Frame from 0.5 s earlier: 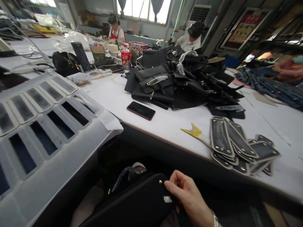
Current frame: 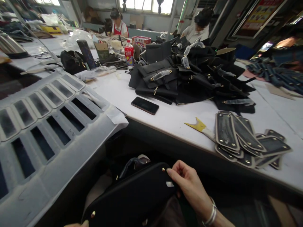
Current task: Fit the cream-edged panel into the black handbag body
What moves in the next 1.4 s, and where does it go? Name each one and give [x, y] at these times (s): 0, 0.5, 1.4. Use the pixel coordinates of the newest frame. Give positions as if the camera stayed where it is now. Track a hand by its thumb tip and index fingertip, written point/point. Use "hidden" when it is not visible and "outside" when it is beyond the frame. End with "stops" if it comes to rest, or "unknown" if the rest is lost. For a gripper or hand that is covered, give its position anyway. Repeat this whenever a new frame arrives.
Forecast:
black handbag body with gold studs: [130, 195] [140, 198] [136, 201]
right hand: [166, 167]/[174, 177] [167, 170]/[174, 178] [167, 172]/[160, 159]

